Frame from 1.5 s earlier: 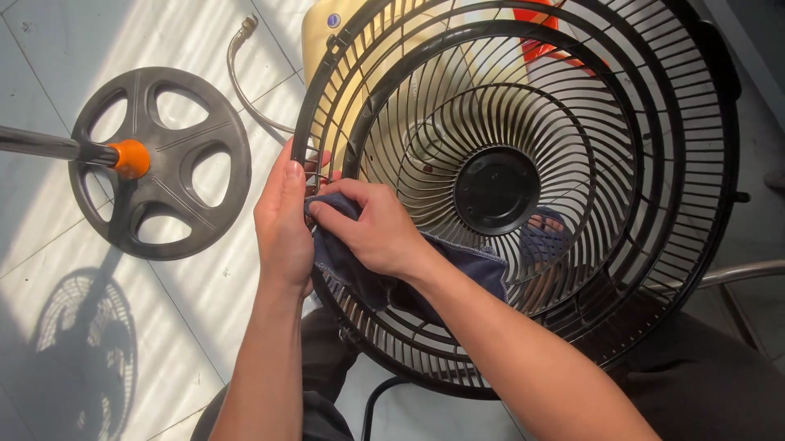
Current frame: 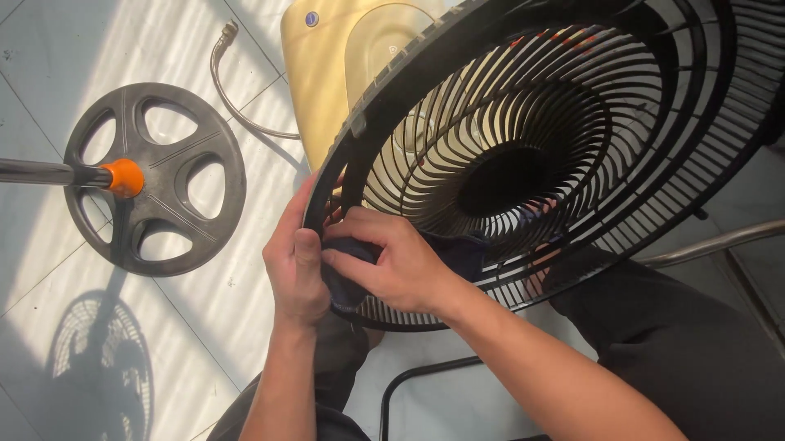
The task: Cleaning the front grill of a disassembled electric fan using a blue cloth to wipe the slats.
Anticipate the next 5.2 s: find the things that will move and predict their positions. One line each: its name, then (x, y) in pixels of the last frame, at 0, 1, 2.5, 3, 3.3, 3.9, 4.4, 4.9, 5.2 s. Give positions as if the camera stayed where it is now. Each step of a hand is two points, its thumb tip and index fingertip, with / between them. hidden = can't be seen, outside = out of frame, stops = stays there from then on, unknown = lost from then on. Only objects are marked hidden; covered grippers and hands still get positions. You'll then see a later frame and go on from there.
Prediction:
black round fan grill: (521, 159) (526, 174) (536, 175) (541, 170) stops
dark blue cloth: (380, 260) (401, 239) (410, 232) (417, 229) (415, 239) (417, 236) (413, 223) (421, 220) (422, 214)
left hand: (301, 232)/(321, 175) (326, 224)/(349, 181) (339, 224)/(348, 179) (332, 223)/(346, 178) (334, 226)/(349, 180) (326, 225)/(336, 175) (332, 222)/(341, 178) (330, 222)/(340, 177) (332, 220)/(348, 217)
right hand: (327, 252)/(314, 239) (342, 228)/(333, 210) (354, 216)/(343, 209) (357, 215)/(348, 201) (353, 235)/(345, 229) (348, 230)/(337, 230) (375, 213)/(377, 221) (358, 199)/(351, 194) (361, 195)/(357, 194)

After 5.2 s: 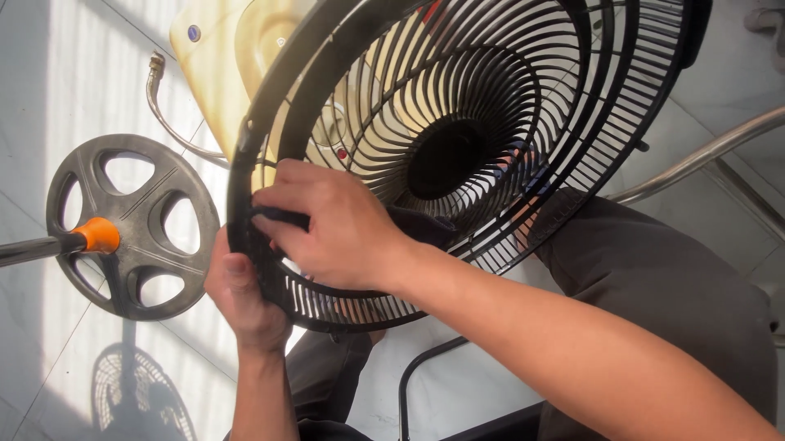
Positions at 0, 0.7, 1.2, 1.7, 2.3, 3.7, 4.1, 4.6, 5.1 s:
black round fan grill: (454, 145) (457, 142) (455, 143) (452, 140) (450, 142) (456, 128) (461, 123) (460, 123) (453, 115)
dark blue cloth: (337, 223) (341, 229) (325, 222) (319, 235) (315, 234) (318, 232) (317, 221) (315, 225) (305, 216)
left hand: (232, 257)/(269, 241) (239, 259)/(257, 208) (236, 253)/(265, 216) (229, 259)/(257, 210) (224, 248)/(264, 193) (194, 268)/(259, 213) (218, 263)/(265, 217) (226, 266)/(273, 227) (207, 267)/(255, 217)
right hand: (263, 221)/(260, 220) (265, 230)/(252, 222) (263, 213)/(254, 205) (255, 241)/(241, 232) (257, 232)/(245, 225) (255, 233)/(249, 229) (260, 219)/(249, 209) (253, 223)/(238, 223) (249, 212)/(238, 203)

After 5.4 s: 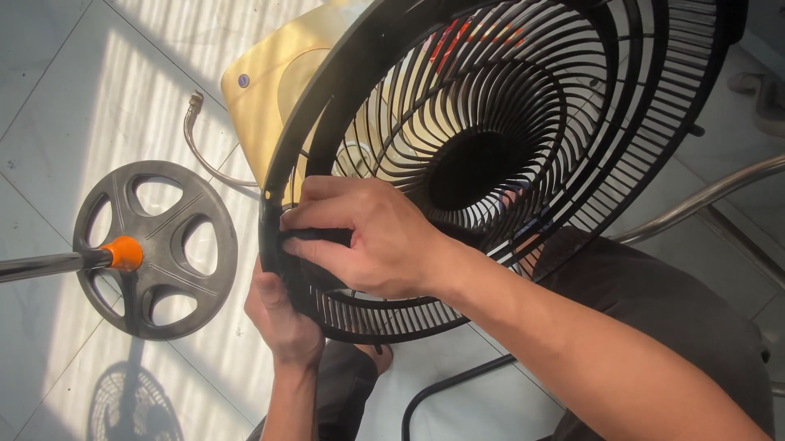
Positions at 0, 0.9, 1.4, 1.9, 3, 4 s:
dark blue cloth: (343, 247) (350, 219) (345, 256) (374, 232) (362, 221) (365, 222)
left hand: (261, 276)/(292, 232) (270, 272)/(300, 225) (268, 274)/(305, 231) (274, 261)/(292, 211) (290, 252)/(303, 235) (289, 258)/(305, 233)
right hand: (289, 244)/(279, 238) (299, 202)/(285, 197) (300, 221)/(287, 216) (297, 225)/(291, 223) (307, 218)/(299, 219) (328, 203)/(325, 204)

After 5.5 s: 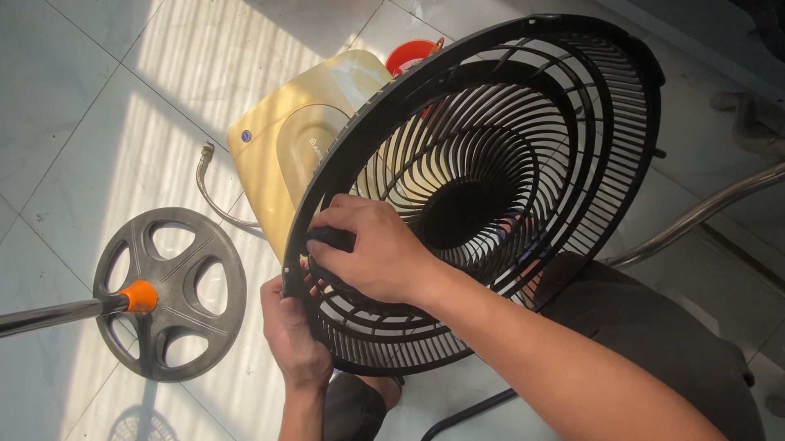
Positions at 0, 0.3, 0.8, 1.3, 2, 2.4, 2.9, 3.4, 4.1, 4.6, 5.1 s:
black round fan grill: (470, 201) (467, 200) (470, 198) (463, 199) (455, 206) (454, 210) (448, 202) (453, 217) (462, 206) (459, 205) (460, 200)
dark blue cloth: (346, 251) (339, 256) (339, 262) (351, 281) (357, 279) (346, 270) (335, 272) (331, 293) (333, 302) (340, 290) (344, 270)
left hand: (285, 301)/(302, 274) (287, 298)/(304, 283) (287, 301)/(302, 284) (283, 302)/(301, 282) (306, 272)/(291, 243) (311, 266)/(309, 235) (295, 271)/(311, 243) (290, 301)/(304, 255) (275, 302)/(288, 237) (270, 302)/(297, 258) (273, 302)/(299, 265)
right hand: (312, 242)/(302, 237) (307, 241)/(303, 237) (305, 254)/(296, 257) (314, 257)/(303, 258) (311, 235)/(308, 233) (308, 246)/(310, 243) (300, 260)/(291, 248) (295, 288)/(296, 286) (295, 280)/(287, 279) (307, 273)/(299, 267) (299, 255)/(296, 255)

